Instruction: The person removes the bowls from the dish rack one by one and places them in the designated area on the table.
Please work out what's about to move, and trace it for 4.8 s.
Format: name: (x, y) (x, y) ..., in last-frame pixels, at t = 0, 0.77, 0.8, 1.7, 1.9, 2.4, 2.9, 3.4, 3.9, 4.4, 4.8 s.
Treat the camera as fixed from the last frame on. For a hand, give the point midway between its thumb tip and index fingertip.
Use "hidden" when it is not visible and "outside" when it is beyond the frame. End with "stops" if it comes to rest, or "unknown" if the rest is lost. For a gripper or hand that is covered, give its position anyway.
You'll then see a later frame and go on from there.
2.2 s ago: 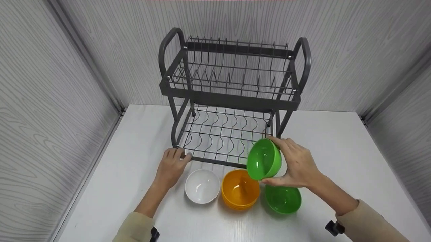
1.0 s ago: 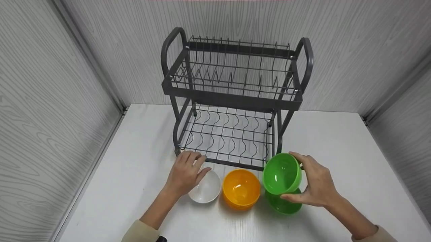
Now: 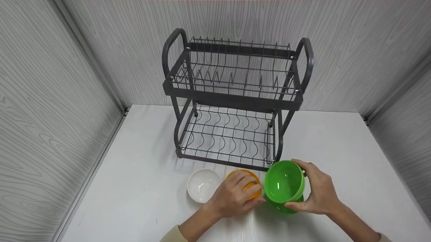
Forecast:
green plastic bowl: (284, 182) (283, 183) (283, 183) (283, 184) (282, 186) (284, 188) (285, 190) (287, 191) stops
left hand: (259, 189) (271, 196) (271, 196) (268, 196) (267, 197) (268, 199) stops
right hand: (284, 179) (282, 179) (282, 179) (285, 180) (284, 181) (283, 185) (281, 186) (282, 188) stops

